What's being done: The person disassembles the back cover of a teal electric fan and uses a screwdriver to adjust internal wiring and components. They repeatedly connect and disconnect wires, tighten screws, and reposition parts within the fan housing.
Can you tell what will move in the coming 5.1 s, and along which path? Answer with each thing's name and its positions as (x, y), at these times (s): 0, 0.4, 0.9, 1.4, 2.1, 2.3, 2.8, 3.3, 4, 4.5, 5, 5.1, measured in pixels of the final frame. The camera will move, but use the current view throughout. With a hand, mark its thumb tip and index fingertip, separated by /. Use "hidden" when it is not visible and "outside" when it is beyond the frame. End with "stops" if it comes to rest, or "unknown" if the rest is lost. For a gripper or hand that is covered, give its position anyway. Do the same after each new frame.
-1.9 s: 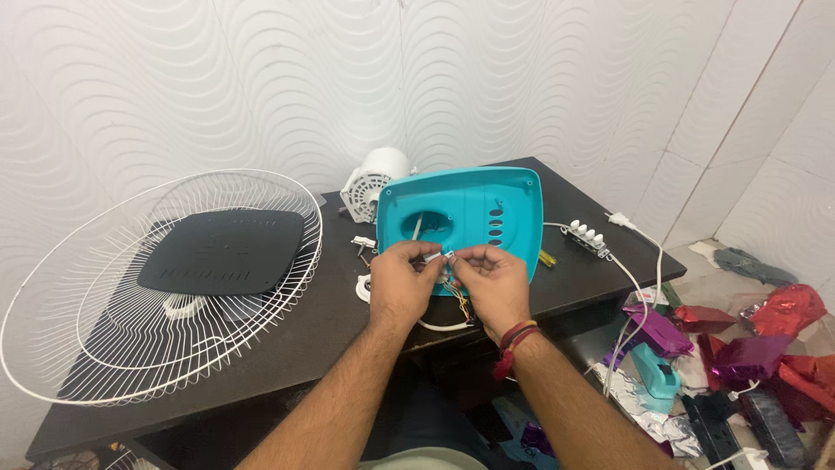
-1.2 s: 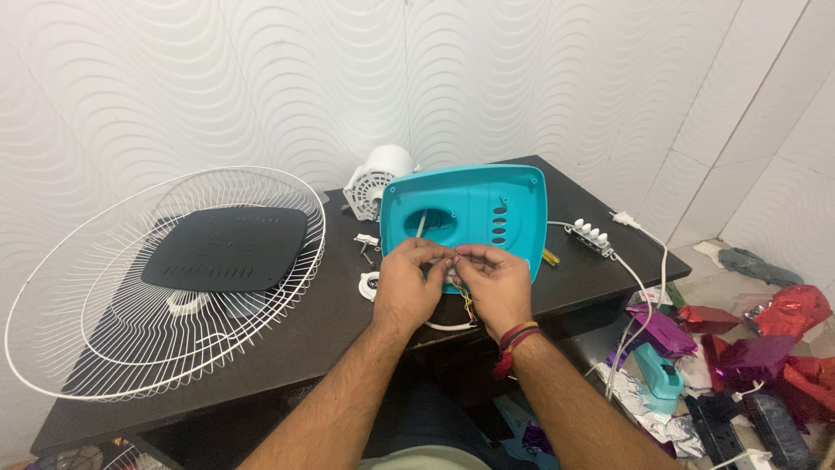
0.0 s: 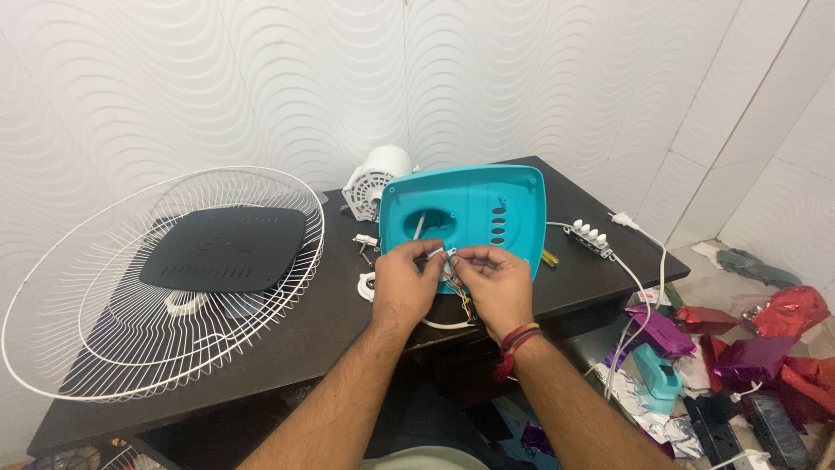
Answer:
yellow-handled screwdriver: (548, 257) (548, 257) (548, 257) (548, 257) (548, 257) (548, 257) (548, 257) (548, 257) hidden hidden (525, 263) (503, 271)
right hand: (457, 261)/(456, 255) (457, 259)/(455, 251) (454, 253)/(452, 253) (451, 252)/(449, 244) (449, 248)/(445, 241) (448, 249)/(446, 235) (450, 252)/(447, 249) (453, 252)/(452, 248) (536, 252)/(539, 241) (535, 254)/(544, 244) (532, 275)/(530, 260) (514, 282)/(510, 266)

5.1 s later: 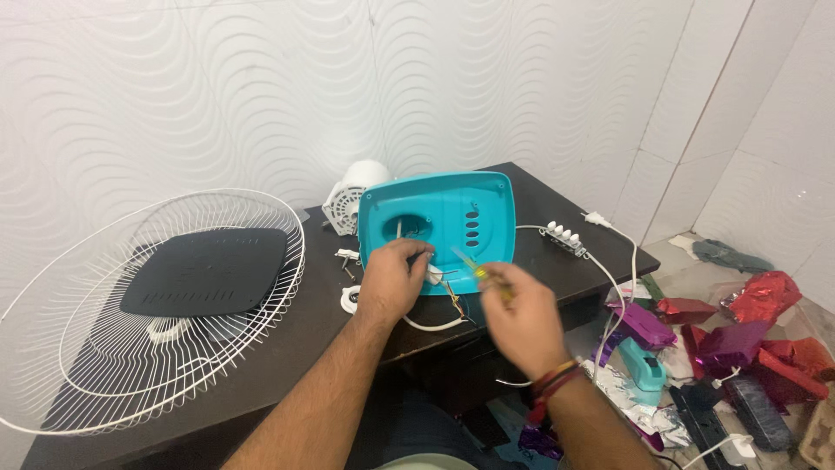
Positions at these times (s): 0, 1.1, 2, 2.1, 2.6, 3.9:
white cylindrical capacitor with wires: (432, 273) (434, 272) (433, 271) (432, 270) (433, 270) (448, 267)
yellow-handled screwdriver: (481, 273) (458, 275) (456, 280) (456, 278) (457, 279) (467, 266)
left hand: (428, 254)/(430, 249) (426, 253)/(428, 248) (426, 254)/(428, 248) (427, 254)/(428, 248) (427, 255)/(427, 248) (377, 249)/(369, 213)
right hand: (492, 283)/(489, 267) (452, 282)/(456, 269) (446, 278)/(456, 277) (444, 275)/(452, 275) (446, 274)/(453, 274) (456, 263)/(467, 260)

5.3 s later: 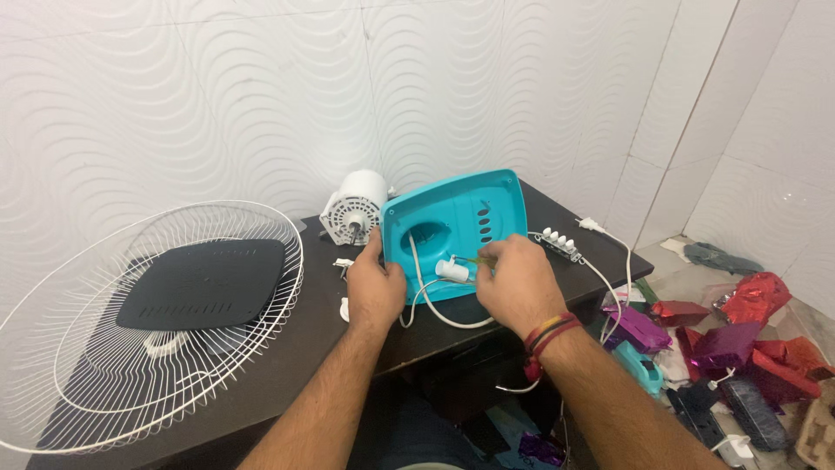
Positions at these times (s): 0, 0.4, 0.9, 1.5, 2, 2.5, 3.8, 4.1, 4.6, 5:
yellow-handled screwdriver: (481, 262) (483, 267) (480, 269) (479, 270) (482, 266) (482, 268) (465, 274) stops
right hand: (480, 263)/(481, 254) (485, 273)/(494, 263) (474, 273)/(489, 260) (475, 275)/(488, 266) (478, 266)/(485, 260) (477, 268)/(489, 267) (468, 270)/(481, 274) (469, 274)/(480, 276) (467, 273)/(474, 269) (469, 276)/(478, 267)

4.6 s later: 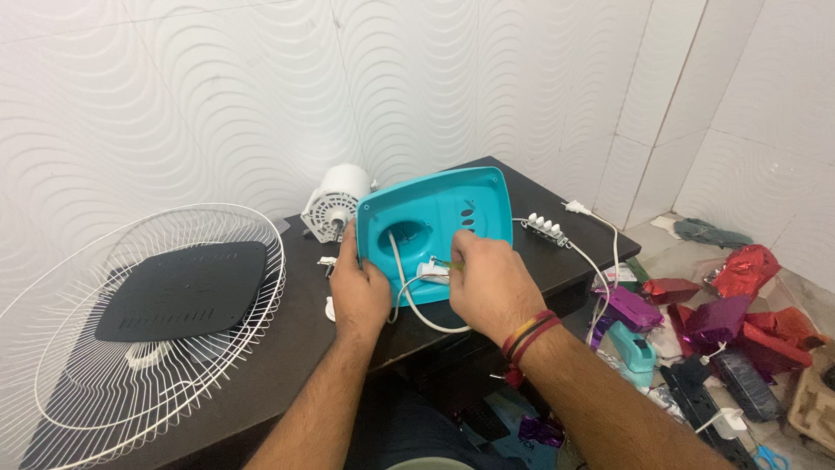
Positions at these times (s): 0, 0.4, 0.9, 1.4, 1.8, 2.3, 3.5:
left hand: (365, 257)/(357, 216) (364, 257)/(355, 217) (365, 256)/(356, 210) (366, 255)/(354, 215) (367, 260)/(357, 218) (359, 255)/(344, 221) (390, 279)/(375, 235)
right hand: (452, 266)/(459, 261) (453, 268)/(463, 259) (452, 270)/(465, 260) (453, 277)/(465, 268) (452, 275)/(462, 281) (447, 269)/(451, 265) (466, 271)/(470, 264)

